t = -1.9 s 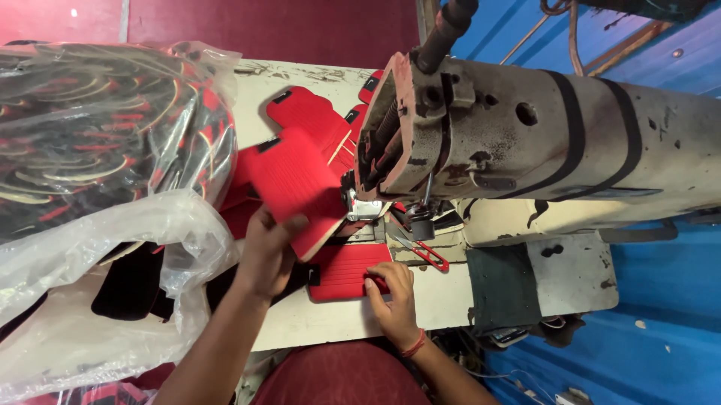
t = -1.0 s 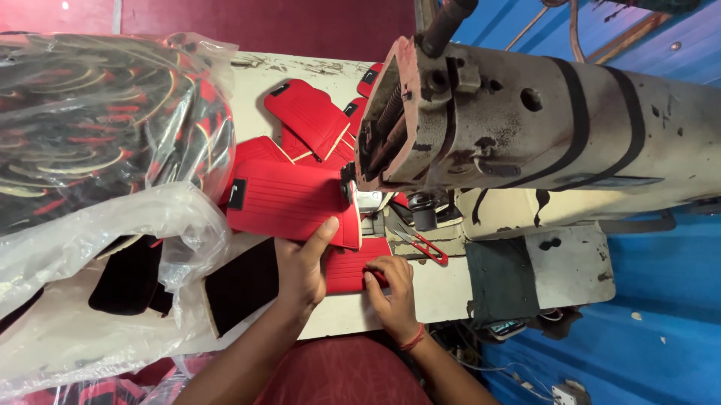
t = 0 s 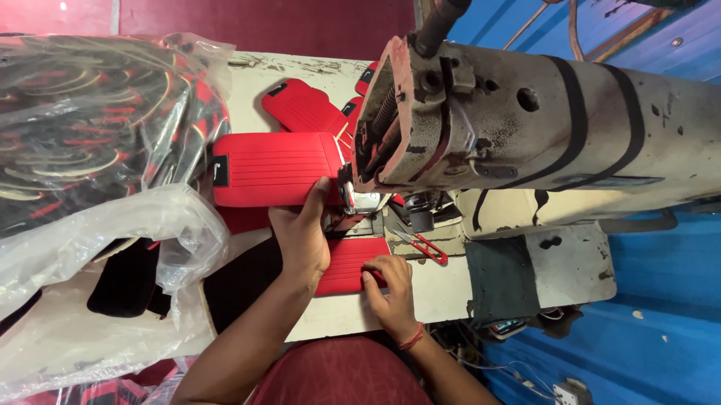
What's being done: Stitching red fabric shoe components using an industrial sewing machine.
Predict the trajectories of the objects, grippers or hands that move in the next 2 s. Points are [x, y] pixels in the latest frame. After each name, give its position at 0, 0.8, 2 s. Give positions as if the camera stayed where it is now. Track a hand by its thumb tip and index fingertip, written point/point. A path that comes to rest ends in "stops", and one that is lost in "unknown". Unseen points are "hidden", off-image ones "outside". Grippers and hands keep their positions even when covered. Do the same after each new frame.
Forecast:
red ribbed shoe tongue with black lining: [277, 169] [281, 233] [290, 238]
left hand: [323, 183]/[327, 177] [269, 264]/[262, 246] [284, 203]/[292, 171]
right hand: [366, 275]/[367, 267] [376, 291]/[371, 276] [319, 319]/[306, 298]

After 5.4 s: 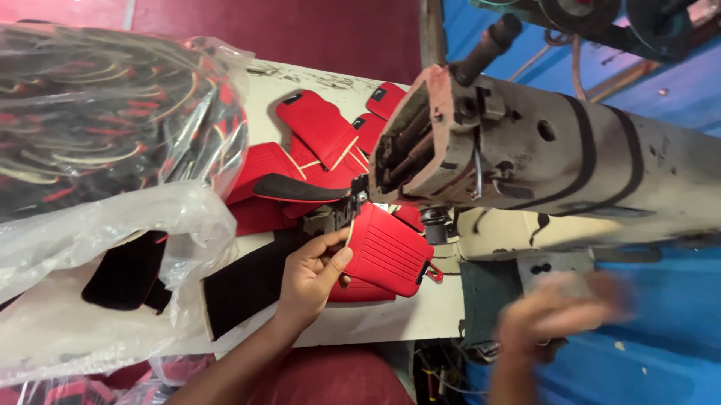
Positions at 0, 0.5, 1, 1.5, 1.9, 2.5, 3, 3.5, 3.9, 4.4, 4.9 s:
red ribbed shoe tongue with black lining: [388, 250] [392, 250] [393, 243] [392, 224] [382, 216] [367, 189] [324, 173] [317, 178] [305, 181] [302, 225] [304, 225]
left hand: [345, 252]/[348, 229] [339, 260]/[342, 242] [340, 252]/[341, 237] [341, 224]/[327, 222] [338, 207]/[323, 207] [340, 181]/[335, 175] [331, 216]/[333, 206] [323, 213]/[322, 206] [307, 200]/[311, 182] [320, 246]/[314, 230] [331, 242]/[324, 229]
right hand: [570, 271]/[610, 269] [423, 277]/[446, 239] [429, 265]/[447, 226] [430, 238]/[449, 201] [430, 225]/[443, 190] [429, 206]/[430, 184] [367, 280]/[369, 260] [355, 283]/[357, 270] [353, 283]/[354, 273] stops

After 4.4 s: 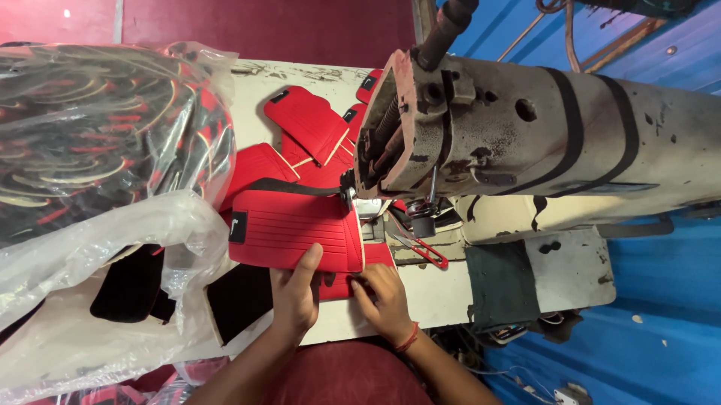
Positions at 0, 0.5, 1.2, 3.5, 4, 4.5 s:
red ribbed shoe tongue with black lining: [296, 231] [292, 233] [285, 204] [273, 171] [280, 152] [258, 185]
left hand: [316, 251]/[310, 234] [328, 245]/[320, 233] [319, 209]/[310, 200] [289, 182]/[278, 173] [297, 156]/[292, 148] [311, 268]/[294, 238]
right hand: [354, 283]/[359, 278] [353, 284]/[353, 276] [535, 246]/[566, 243] outside unknown

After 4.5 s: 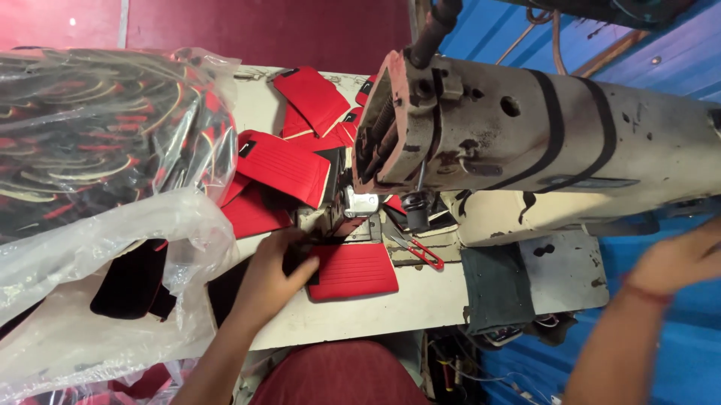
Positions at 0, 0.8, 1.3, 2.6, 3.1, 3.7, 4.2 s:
bunch of stitched red shoe tongues: [312, 101] [312, 99] [385, 50] hidden hidden hidden hidden
red ribbed shoe tongue panel: [353, 271] [353, 271] [353, 271] [293, 252] [290, 188] [290, 186] [293, 176]
black fabric lining piece: [231, 290] [248, 284] [253, 272] hidden hidden hidden hidden
left hand: [313, 262]/[297, 232] [305, 285]/[287, 244] [306, 282]/[289, 241] [318, 265]/[304, 238] [328, 208]/[327, 195] [328, 204]/[321, 186] [330, 193]/[330, 178]
right hand: [715, 225]/[708, 208] [309, 105]/[340, 74] [391, 95]/[395, 81] [347, 264]/[348, 230] [361, 246]/[358, 222] [353, 263]/[355, 223] [401, 264]/[412, 243]

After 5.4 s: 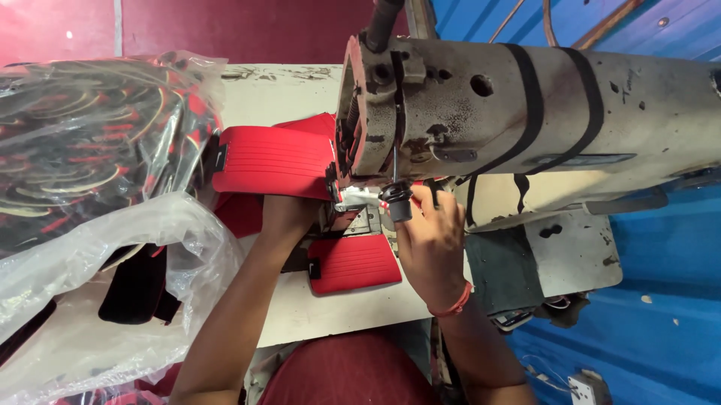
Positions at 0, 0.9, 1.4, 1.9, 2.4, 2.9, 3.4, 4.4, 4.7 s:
red ribbed shoe tongue panel: [275, 162] [282, 147] [266, 177] [266, 167] [264, 174] [266, 172] [313, 260] [312, 253] [315, 248]
red-handled thread snips: [394, 194] [412, 237] [419, 244] [421, 250] stops
left hand: [329, 184]/[326, 164] [338, 165]/[338, 146] [246, 172]/[262, 150] [215, 173]/[233, 159] [220, 185]/[210, 152] [217, 185]/[206, 146] [295, 314]/[275, 269] [285, 225]/[283, 209] [287, 220]/[285, 204]
right hand: [394, 218]/[390, 202] [417, 244]/[424, 224] [414, 257]/[419, 237] [380, 256]/[382, 244] [371, 264]/[371, 252] [369, 266]/[369, 255] [368, 286]/[362, 246] [338, 274]/[343, 229] [343, 265]/[346, 222]

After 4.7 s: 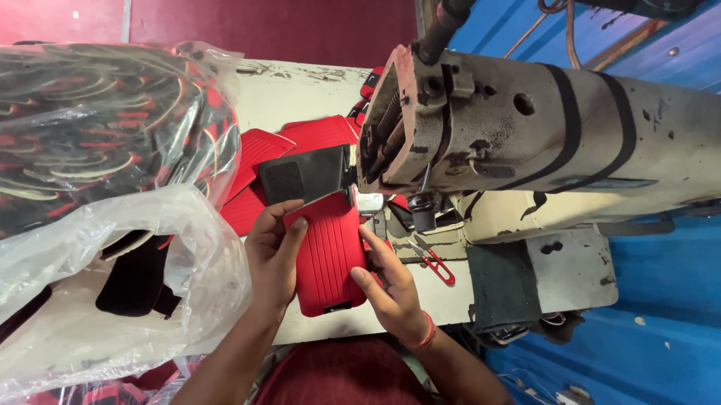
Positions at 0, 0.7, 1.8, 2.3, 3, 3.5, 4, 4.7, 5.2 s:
red ribbed shoe tongue panel: [328, 253] [336, 258] [394, 239] [389, 219] [374, 194] [377, 195] [331, 179] [317, 182] [320, 188]
black fabric lining piece: [304, 174] [307, 175] [303, 180] [300, 178] [284, 174] [284, 176] [284, 179] [274, 182] [287, 173]
left hand: [302, 222]/[301, 206] [302, 208]/[307, 202] [344, 247]/[343, 222] [341, 211]/[341, 188] [338, 179]/[334, 160] [346, 170]/[352, 173] [329, 213]/[333, 207] [322, 209]/[323, 201] [295, 190]/[322, 191]
right hand: [356, 273]/[361, 230] [368, 269]/[368, 228] [440, 251]/[449, 215] [440, 218]/[444, 192] [431, 193]/[445, 164] [429, 197]/[430, 169] [386, 262]/[391, 239] [364, 280]/[363, 270] [364, 280]/[363, 271]

